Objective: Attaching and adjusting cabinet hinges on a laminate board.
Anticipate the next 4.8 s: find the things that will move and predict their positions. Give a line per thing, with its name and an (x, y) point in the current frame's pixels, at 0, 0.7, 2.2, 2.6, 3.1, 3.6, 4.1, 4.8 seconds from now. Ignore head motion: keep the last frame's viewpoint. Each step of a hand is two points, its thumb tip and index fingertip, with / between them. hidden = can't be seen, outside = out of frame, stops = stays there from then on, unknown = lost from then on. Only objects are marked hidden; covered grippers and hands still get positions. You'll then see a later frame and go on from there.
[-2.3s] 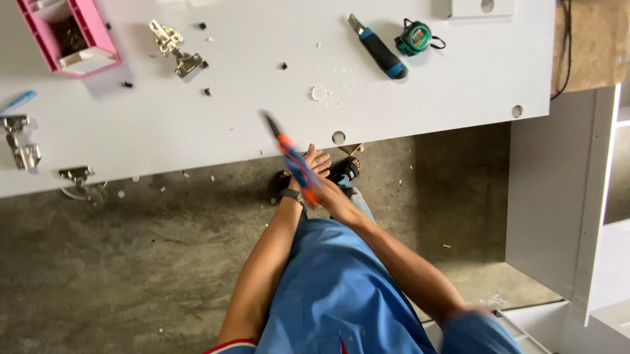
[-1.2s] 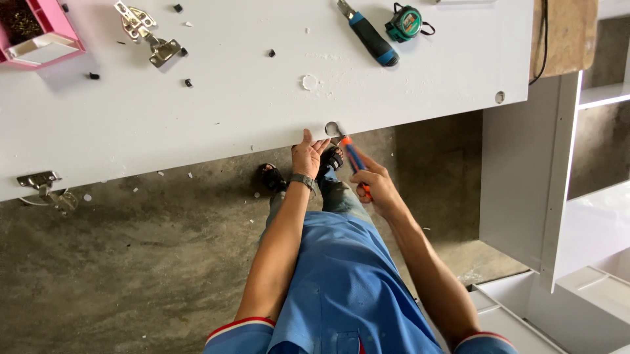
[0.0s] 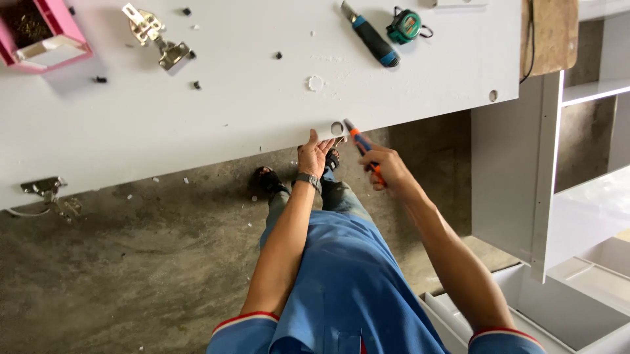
orange and blue pliers: (363, 148) (355, 151) (343, 144) (360, 144) (364, 142) (347, 141) (364, 203) (297, 203)
left hand: (311, 132)/(320, 129) (312, 133)/(321, 128) (308, 132)/(317, 133) (311, 135)/(324, 131) (319, 142)/(328, 136) (154, 145)/(177, 162) (75, 68)/(74, 59) (145, 194)/(145, 184)
right hand: (363, 160)/(357, 150) (362, 151)/(361, 155) (351, 155)/(343, 161) (365, 158)/(360, 151) (363, 166)/(361, 139) (337, 167)/(343, 130) (364, 211)/(362, 203) (295, 244)/(276, 198)

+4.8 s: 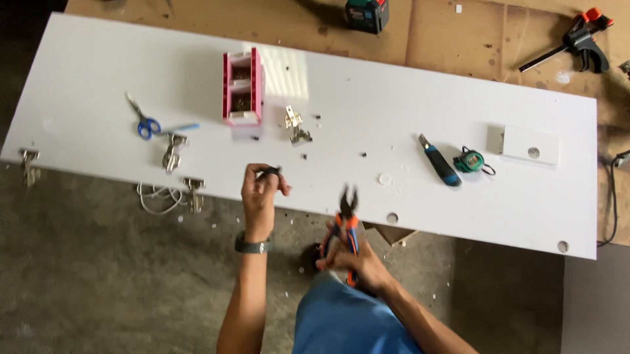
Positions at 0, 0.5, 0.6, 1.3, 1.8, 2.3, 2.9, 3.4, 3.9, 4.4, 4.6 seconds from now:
orange and blue pliers: (345, 232) (360, 271) (364, 274) (395, 297) (387, 306) (373, 305) (364, 299) (382, 299) (370, 310) (349, 287) (343, 290)
small black plastic piece: (272, 172) (350, 265) (356, 271) (379, 294) (370, 293) (353, 291) (337, 284) (341, 286) (314, 288) (318, 292) (325, 292)
left hand: (272, 172)/(274, 168) (350, 273)/(348, 262) (356, 278)/(352, 264) (377, 303)/(372, 298) (367, 297)/(364, 291) (350, 296)/(347, 291) (339, 291)/(335, 283) (343, 288)/(342, 280) (308, 293)/(306, 290) (311, 298)/(314, 291) (318, 297)/(319, 296)
right hand: (332, 258)/(332, 225) (359, 307)/(354, 286) (368, 307)/(362, 267) (411, 317)/(412, 267) (410, 329)/(394, 279) (390, 326)/(373, 282) (377, 315)/(365, 284) (393, 328)/(368, 296) (391, 330)/(367, 321) (358, 309)/(344, 284) (353, 313)/(335, 282)

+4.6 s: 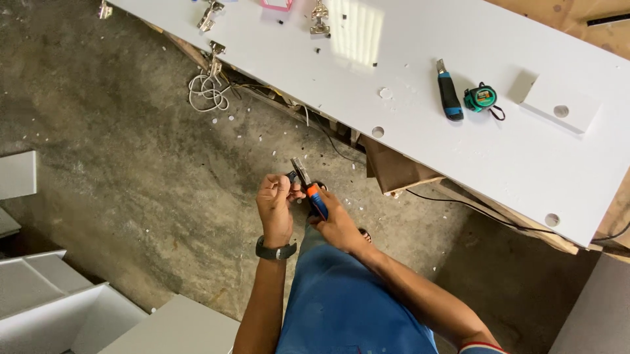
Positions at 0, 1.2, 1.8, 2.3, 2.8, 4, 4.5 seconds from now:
orange and blue pliers: (316, 199) (311, 200) (332, 183) (383, 167) (380, 158) (384, 156) (343, 147)
small black plastic piece: (292, 177) hidden (315, 161) hidden hidden (310, 141) (294, 123)
left hand: (283, 177)/(287, 180) (281, 179)/(286, 182) (311, 155)/(315, 159) (326, 126)/(326, 137) (333, 125)/(323, 135) (308, 135)/(317, 136) (292, 124)/(299, 119)
right hand: (318, 223)/(311, 188) (321, 226)/(315, 185) (330, 211)/(337, 182) (374, 190)/(395, 170) (382, 176)/(395, 165) (370, 184)/(397, 170) (332, 165)/(343, 159)

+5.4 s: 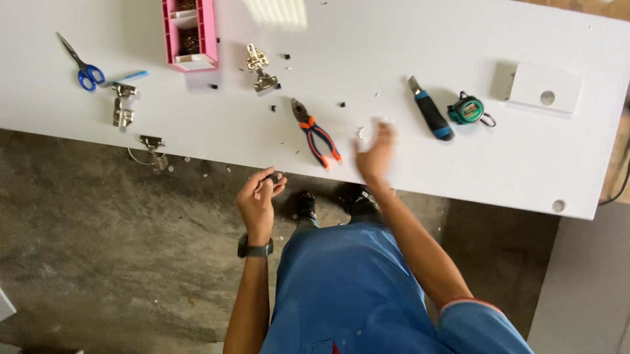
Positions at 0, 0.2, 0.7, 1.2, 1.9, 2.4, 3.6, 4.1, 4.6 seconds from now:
blue and black utility knife: (431, 110) (431, 110) (423, 106) (335, 122) (325, 127) (325, 133) (322, 138) stops
small black plastic piece: (275, 178) (296, 158) hidden hidden (297, 122) (298, 123) (291, 122) (290, 125) hidden
left hand: (273, 179)/(275, 169) (290, 156)/(293, 155) (303, 113)/(302, 119) (305, 113)/(304, 118) (306, 118)/(304, 119) (306, 121)/(304, 120) (300, 119)/(296, 117) (301, 120)/(294, 119) (296, 121)/(294, 131)
right hand: (355, 140)/(379, 120) (423, 127)/(452, 105) (413, 125)/(412, 122) (329, 148)/(333, 134) (327, 155)/(332, 134) (326, 158)/(332, 139) (324, 161)/(325, 140) (322, 161)/(329, 135) (323, 157)/(327, 135)

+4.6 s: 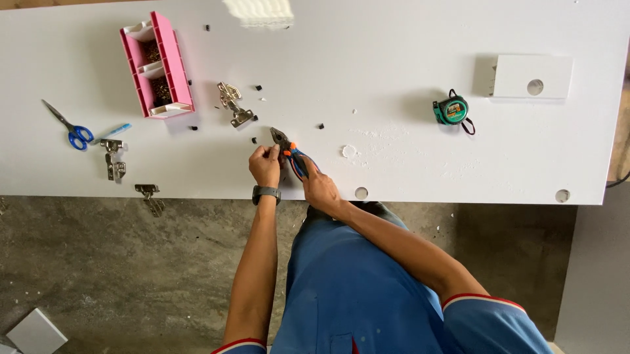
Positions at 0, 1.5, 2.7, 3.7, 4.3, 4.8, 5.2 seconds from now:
orange and blue pliers: (294, 156) (294, 156) (294, 156) (294, 156) (288, 166) (386, 188) outside
blue and black utility knife: (299, 164) (299, 166) (357, 139) stops
small black plastic piece: hidden (273, 152) hidden hidden hidden (316, 172) hidden
left hand: (276, 145)/(276, 155) (279, 145)/(277, 153) (323, 165)/(327, 152) (323, 177)/(323, 169) (237, 175)/(243, 176) (315, 176)/(319, 161) (547, 212)/(539, 212)
right hand: (306, 179)/(308, 155) (307, 182)/(304, 163) (314, 196)/(301, 163) (296, 235)/(275, 197) (276, 195)/(300, 147) (377, 211)/(384, 182) (606, 284)/(608, 259)

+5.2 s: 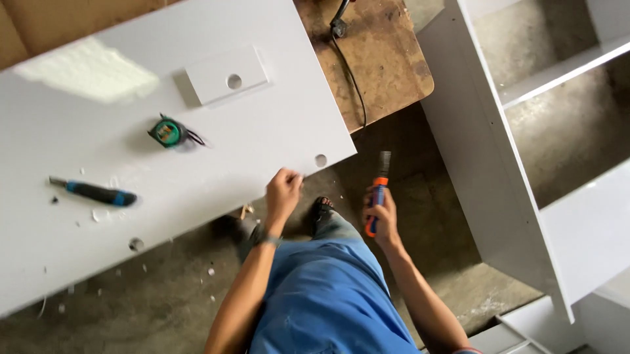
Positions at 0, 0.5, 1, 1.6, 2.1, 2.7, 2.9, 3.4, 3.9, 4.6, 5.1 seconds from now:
orange and blue pliers: (378, 195) (418, 167) (430, 131) (432, 113) (430, 108) (426, 106) (422, 106) (357, 119) (331, 127) (330, 116) (313, 135)
left hand: (302, 175)/(300, 178) (327, 152)/(329, 157) (318, 148)/(315, 151) (308, 154)/(305, 151) (307, 154)/(303, 156) (299, 156)/(299, 155) (298, 155)/(298, 154) (305, 159)/(307, 158) (305, 153)/(303, 155) (321, 142)/(307, 155) (312, 142)/(302, 144)
right hand: (370, 210)/(368, 189) (413, 184)/(405, 166) (429, 147)/(415, 132) (437, 127)/(417, 116) (433, 121)/(414, 111) (431, 119)/(411, 110) (428, 119)/(409, 110) (367, 130)/(347, 114) (331, 138)/(326, 106) (332, 129)/(324, 120) (342, 132)/(303, 128)

